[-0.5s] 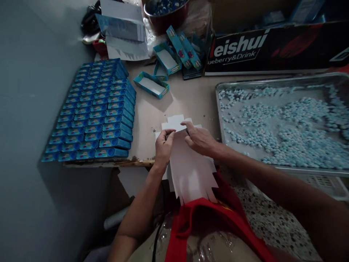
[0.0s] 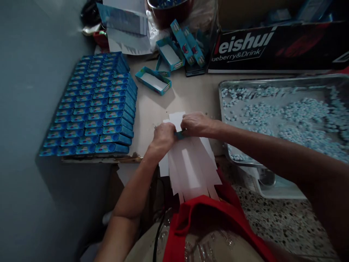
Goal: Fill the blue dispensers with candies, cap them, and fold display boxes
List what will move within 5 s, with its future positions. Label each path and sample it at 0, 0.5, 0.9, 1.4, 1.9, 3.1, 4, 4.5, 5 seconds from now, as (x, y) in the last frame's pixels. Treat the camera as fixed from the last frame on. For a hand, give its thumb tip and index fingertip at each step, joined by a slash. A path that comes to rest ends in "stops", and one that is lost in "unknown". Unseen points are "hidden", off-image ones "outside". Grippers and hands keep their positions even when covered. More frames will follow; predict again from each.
teal display box with white inside: (191, 166) (183, 157) (178, 135) (180, 134) (178, 133) (176, 134) (174, 165) (190, 168) (191, 172)
left hand: (178, 137)/(175, 136) (180, 125)/(176, 120) (188, 152)/(185, 157) (185, 135)/(182, 138) (179, 147)/(175, 146) (172, 140)/(169, 141) (180, 149)/(177, 144) (174, 144)/(174, 134) (178, 148)/(181, 141)
right hand: (182, 130)/(183, 130) (181, 125)/(185, 124) (206, 132)/(212, 140) (195, 141)/(193, 137) (190, 144)/(191, 145) (185, 138)/(182, 139) (189, 166)/(190, 164) (200, 146)/(198, 135) (204, 150)/(203, 140)

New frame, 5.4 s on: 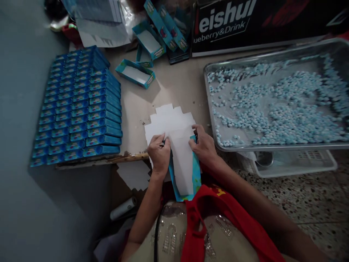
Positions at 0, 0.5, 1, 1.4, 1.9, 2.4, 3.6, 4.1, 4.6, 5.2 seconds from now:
teal display box with white inside: (183, 163) (182, 163) (183, 167) (184, 168) (184, 166) (185, 167) (182, 164) (177, 131) (160, 0) (166, 6)
teal display box with white inside: hidden hidden hidden hidden hidden hidden hidden (175, 162) (174, 146) (176, 148)
left hand: (167, 138)/(168, 135) (167, 137)/(168, 134) (171, 143)/(174, 137) (168, 146)/(171, 141) (178, 146)/(168, 134) (175, 140)/(171, 133) (168, 157)/(165, 158) (155, 134)/(158, 123) (164, 122)/(160, 108) (140, 118)/(140, 106)
right hand: (192, 140)/(190, 129) (191, 140)/(185, 131) (191, 140)/(183, 132) (191, 141)/(183, 138) (188, 138)/(185, 132) (186, 137)/(183, 131) (173, 134)/(175, 137) (179, 102)/(174, 103) (155, 36)/(157, 42) (186, 123)/(184, 113)

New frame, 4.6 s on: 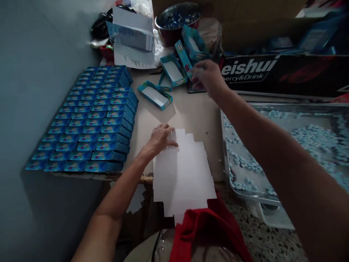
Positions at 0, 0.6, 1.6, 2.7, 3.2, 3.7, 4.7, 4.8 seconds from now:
teal display box with white inside: (183, 173) (190, 183) (188, 189) (189, 194) (190, 194) (181, 187) (177, 160) (177, 160)
left hand: (177, 145)/(175, 131) (161, 145)/(161, 131) (176, 151)/(174, 142) (170, 150)/(174, 157) (180, 152)/(173, 154) (180, 153)/(175, 148) (181, 175)/(178, 168) (180, 176)/(178, 169)
right hand: (187, 71)/(187, 76) (206, 159)/(203, 145) (190, 147)/(186, 145) (188, 149)/(189, 156) (182, 154)/(186, 156) (183, 139)/(186, 142) (194, 173)/(190, 171) (193, 173)/(190, 171)

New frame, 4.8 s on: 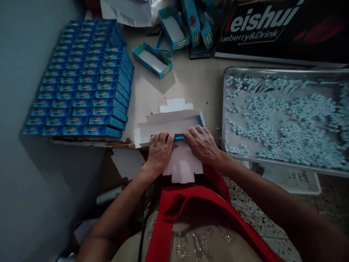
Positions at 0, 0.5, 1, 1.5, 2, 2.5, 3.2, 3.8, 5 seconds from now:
teal display box with white inside: (172, 128) (174, 130) (169, 134) (169, 125) (171, 128) (175, 141) (189, 156) (190, 162) (187, 163)
left hand: (176, 142)/(173, 136) (168, 142)/(171, 142) (173, 118)/(174, 126) (162, 128)/(161, 134) (171, 141)/(165, 139) (174, 153)/(170, 146) (175, 134)/(179, 127) (179, 139)/(180, 135) (178, 135)/(178, 136)
right hand: (187, 138)/(185, 138) (186, 145)/(185, 143) (194, 127)/(188, 130) (190, 127)/(180, 124) (177, 137)/(177, 135) (191, 144)/(188, 149) (199, 137)/(200, 123) (200, 138)/(193, 136) (181, 133)/(181, 135)

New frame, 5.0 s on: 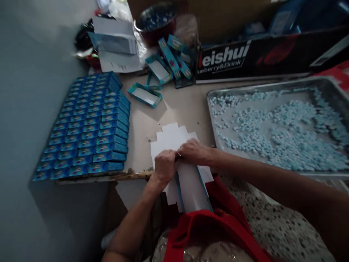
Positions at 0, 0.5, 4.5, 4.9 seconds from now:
teal display box with white inside: (192, 186) (162, 81) (139, 60) (139, 60)
teal display box with white inside: hidden (180, 167) (177, 184) (177, 172)
left hand: (179, 158)/(179, 158) (153, 139)/(147, 133) (160, 147)/(161, 149) (161, 147)/(160, 140)
right hand: (181, 156)/(182, 157) (181, 87)/(181, 91) (167, 148)/(168, 151) unknown

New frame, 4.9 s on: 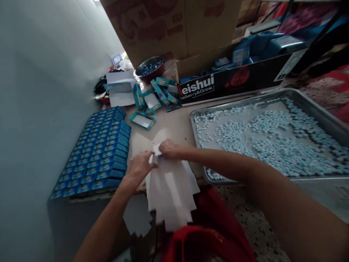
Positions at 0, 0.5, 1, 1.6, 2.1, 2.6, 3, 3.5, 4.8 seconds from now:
teal display box with white inside: (170, 191) (157, 173) (156, 170) (158, 172) (157, 171) (158, 173) (162, 170) (161, 181) (165, 168)
left hand: (154, 167)/(154, 160) (156, 189)/(154, 185) (164, 179)/(160, 186) (162, 182)/(161, 178) (161, 182)/(158, 183) (161, 185)/(160, 186) (159, 185)/(164, 187) unknown

